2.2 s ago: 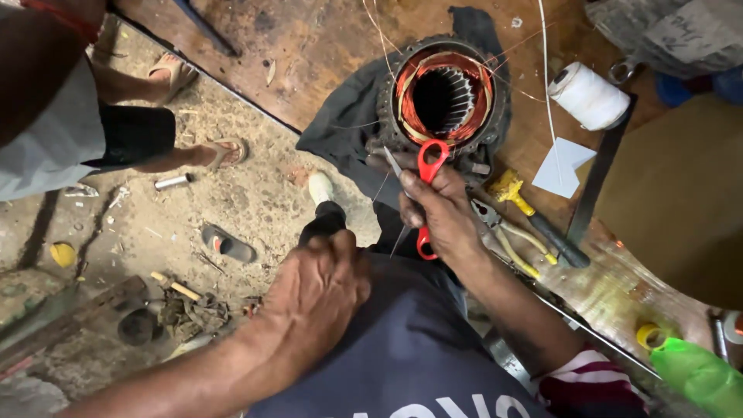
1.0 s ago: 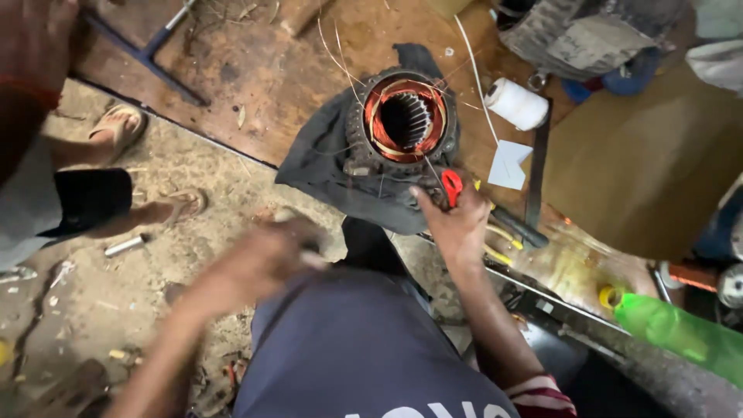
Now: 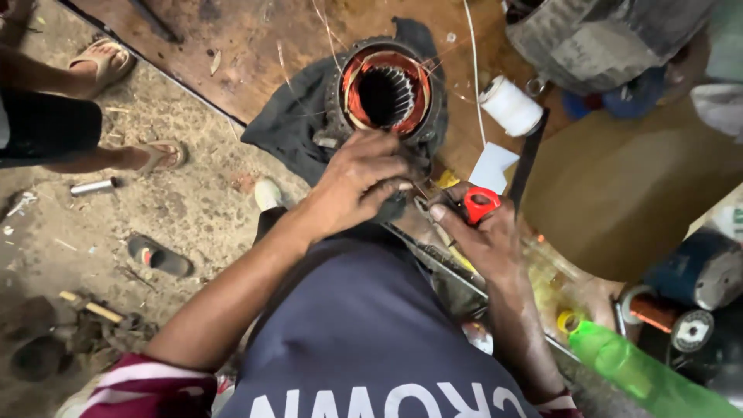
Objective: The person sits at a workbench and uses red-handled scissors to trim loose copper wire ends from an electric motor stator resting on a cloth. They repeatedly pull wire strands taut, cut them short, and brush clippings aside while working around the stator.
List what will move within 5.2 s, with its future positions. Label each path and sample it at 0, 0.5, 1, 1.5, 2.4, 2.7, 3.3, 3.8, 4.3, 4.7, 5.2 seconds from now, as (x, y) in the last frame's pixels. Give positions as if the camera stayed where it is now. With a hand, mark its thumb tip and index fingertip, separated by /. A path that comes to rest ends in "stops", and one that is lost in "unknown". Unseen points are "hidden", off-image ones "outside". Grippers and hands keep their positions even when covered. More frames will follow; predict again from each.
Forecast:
red-handled scissors: (467, 209) (459, 191) (568, 245) (499, 137) (363, 207) (371, 158) (359, 160) (357, 179) (353, 200) (372, 127) (378, 179)
left hand: (404, 190)/(411, 174) (403, 167)/(399, 152) (391, 143)/(399, 134) (338, 193)/(343, 182) (338, 205)/(334, 216) (321, 202)/(339, 229) (327, 209)/(338, 233) (323, 211)/(332, 235) (320, 205)/(331, 229) (320, 211)/(328, 233) (308, 184)/(308, 166)
right hand: (438, 209)/(440, 202) (428, 170)/(435, 168) (521, 221)/(508, 221) (470, 150)/(459, 141) (383, 188)/(375, 177) (373, 176)/(372, 162) (365, 159)/(373, 155) (365, 172)/(373, 164) (374, 184)/(376, 160) (377, 167)/(382, 151) (357, 170)/(347, 163)

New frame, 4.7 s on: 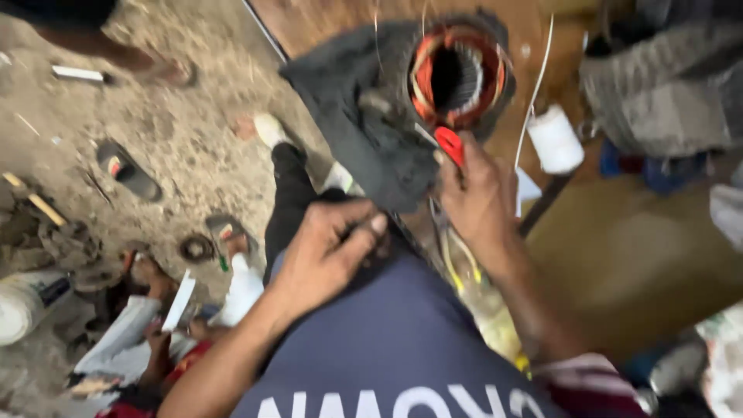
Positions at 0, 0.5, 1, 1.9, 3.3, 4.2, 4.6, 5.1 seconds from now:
red-handled scissors: (446, 146) (433, 202) (409, 214) (427, 198) (440, 200) (433, 167) (448, 182) (398, 226)
thin copper wire lead: hidden (421, 149) (413, 172) (396, 217) (382, 160) (396, 168) (403, 172) (396, 176)
left hand: (381, 226)/(377, 249) (368, 185)/(371, 163) (385, 218)/(383, 234) (382, 258)/(374, 262) (368, 187)/(367, 162) (376, 229)/(372, 252) (373, 222)/(373, 210) (381, 244)/(384, 231)
right hand: (434, 189)/(445, 173) (416, 186)/(405, 172) (422, 206)/(423, 197) (409, 209)/(408, 191) (426, 181)/(418, 162) (426, 207)/(428, 187) (427, 164)/(413, 153) (411, 201)/(415, 196)

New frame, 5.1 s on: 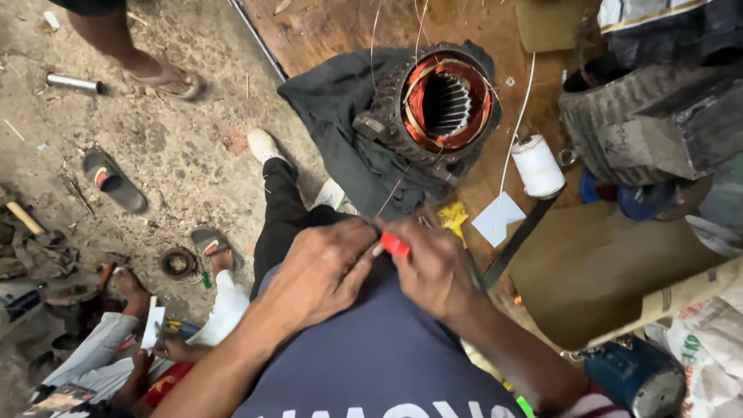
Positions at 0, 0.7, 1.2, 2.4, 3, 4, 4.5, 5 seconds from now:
red-handled scissors: (391, 244) (408, 218) (439, 207) (436, 165) (444, 197) (452, 180) (396, 228) (423, 259)
thin copper wire lead: (391, 195) (379, 177) (370, 164) (388, 197) (375, 175) (384, 200) (399, 193) (403, 224)
left hand: (376, 260)/(379, 248) (376, 253)/(363, 261) (346, 195)/(341, 150) (363, 241)/(369, 277) (341, 202)/(338, 178) (353, 239)/(357, 237) (344, 265)/(361, 249) (373, 269)/(371, 278)
right hand: (405, 220)/(408, 215) (420, 219)/(421, 215) (423, 186)/(411, 171) (420, 207)/(428, 210) (425, 184)/(415, 165) (435, 184)/(428, 164) (426, 183)/(425, 169) (428, 219)/(433, 213)

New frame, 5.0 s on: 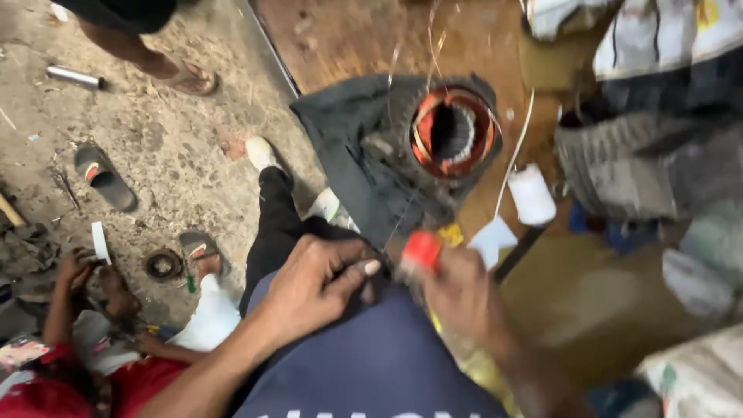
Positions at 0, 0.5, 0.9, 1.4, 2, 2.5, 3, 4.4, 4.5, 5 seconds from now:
red-handled scissors: (419, 253) (438, 191) (441, 184) (434, 175) (395, 236) (409, 225) (407, 216) (433, 171) (400, 224) (401, 198)
thin copper wire lead: (401, 218) (399, 211) (398, 206) (387, 211) hidden hidden hidden (396, 199) (402, 189) (377, 226)
left hand: (373, 261)/(370, 271) (362, 219)/(375, 201) (349, 265)/(364, 243) (349, 255)/(357, 241) (350, 262)/(353, 250) (351, 269)/(353, 258) (349, 269)/(348, 263) (344, 274)/(365, 246) (347, 256)/(357, 238) (345, 258)/(353, 247)
right hand: (424, 214)/(429, 208) (420, 180)/(410, 161) (424, 185)/(417, 167) (427, 198)/(424, 181) (414, 242)/(409, 226) (411, 266)/(401, 239) (418, 225)/(415, 206) (413, 222)/(415, 202) (423, 207)/(429, 191) (430, 192)/(439, 164)

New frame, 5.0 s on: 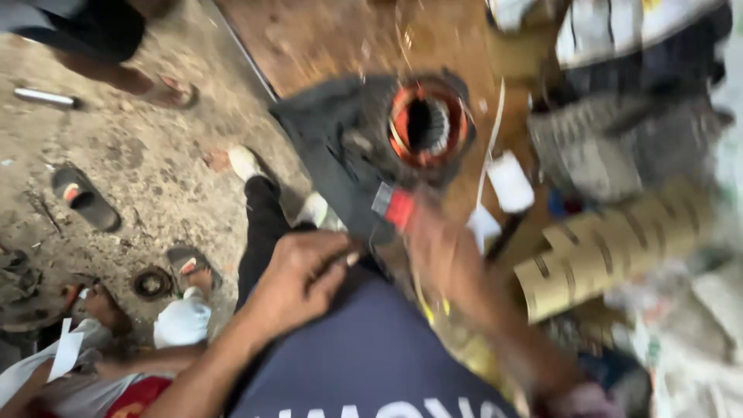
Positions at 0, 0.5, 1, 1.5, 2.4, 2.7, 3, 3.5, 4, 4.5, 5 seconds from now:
red-handled scissors: (396, 208) (431, 196) (428, 208) (414, 190) (440, 230) (450, 252) (524, 235) (499, 192) (523, 280) (432, 258) (478, 258)
motor stator with copper windings: (427, 123) (427, 123) (427, 123) (427, 123) (427, 123) (427, 123) (427, 123) (439, 163) (430, 127) stops
thin copper wire lead: (374, 235) (393, 225) (388, 219) (383, 213) hidden hidden hidden hidden hidden hidden hidden
left hand: (344, 264)/(352, 254) (361, 269)/(364, 262) (399, 267)/(409, 254) (331, 273)/(352, 253) (334, 148)/(332, 117) (431, 221)/(426, 201) (434, 220)/(433, 204) (423, 218)/(426, 197) (380, 268)/(380, 265) (403, 248)/(397, 247) (303, 227)/(307, 229)
right hand: (423, 203)/(431, 176) (418, 202)/(419, 187) (412, 196)/(406, 189) (407, 232)/(413, 219) (415, 230)/(435, 217) (427, 249)/(439, 236) (502, 217)/(504, 217) (484, 182)/(477, 197) (508, 259)/(511, 249) (413, 244)/(410, 226) (458, 252)/(463, 238)

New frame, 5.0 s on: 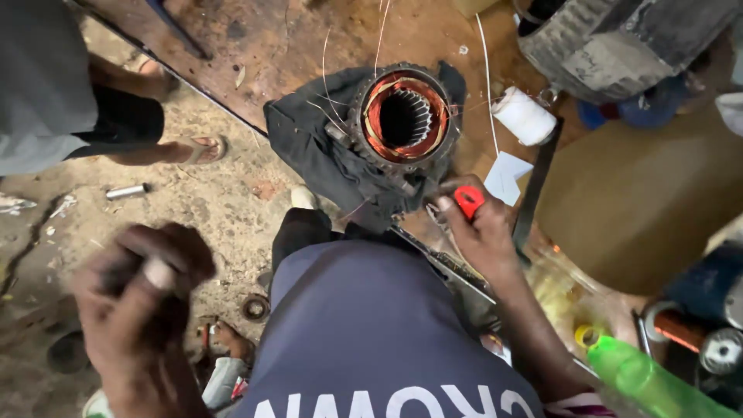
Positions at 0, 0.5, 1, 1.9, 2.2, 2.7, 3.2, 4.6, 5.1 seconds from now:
red-handled scissors: (462, 203) (464, 178) (454, 144) (369, 187) (361, 252) (347, 241) (362, 189) (363, 203) (355, 183)
left hand: (186, 267)/(198, 265) (352, 221)/(352, 193) (345, 244)/(364, 255) (312, 252)/(331, 282) (313, 261)/(327, 290) (308, 255)/(311, 284) (294, 259)/(301, 224) (291, 265)/(309, 266) (309, 269)/(301, 286)
right hand: (437, 205)/(439, 189) (448, 170)/(443, 163) (437, 157)/(434, 148) (375, 180)/(378, 169) (362, 169)/(373, 165) (351, 197)/(356, 190) (346, 202)/(332, 188) (349, 219)/(339, 204) (358, 195)/(365, 185)

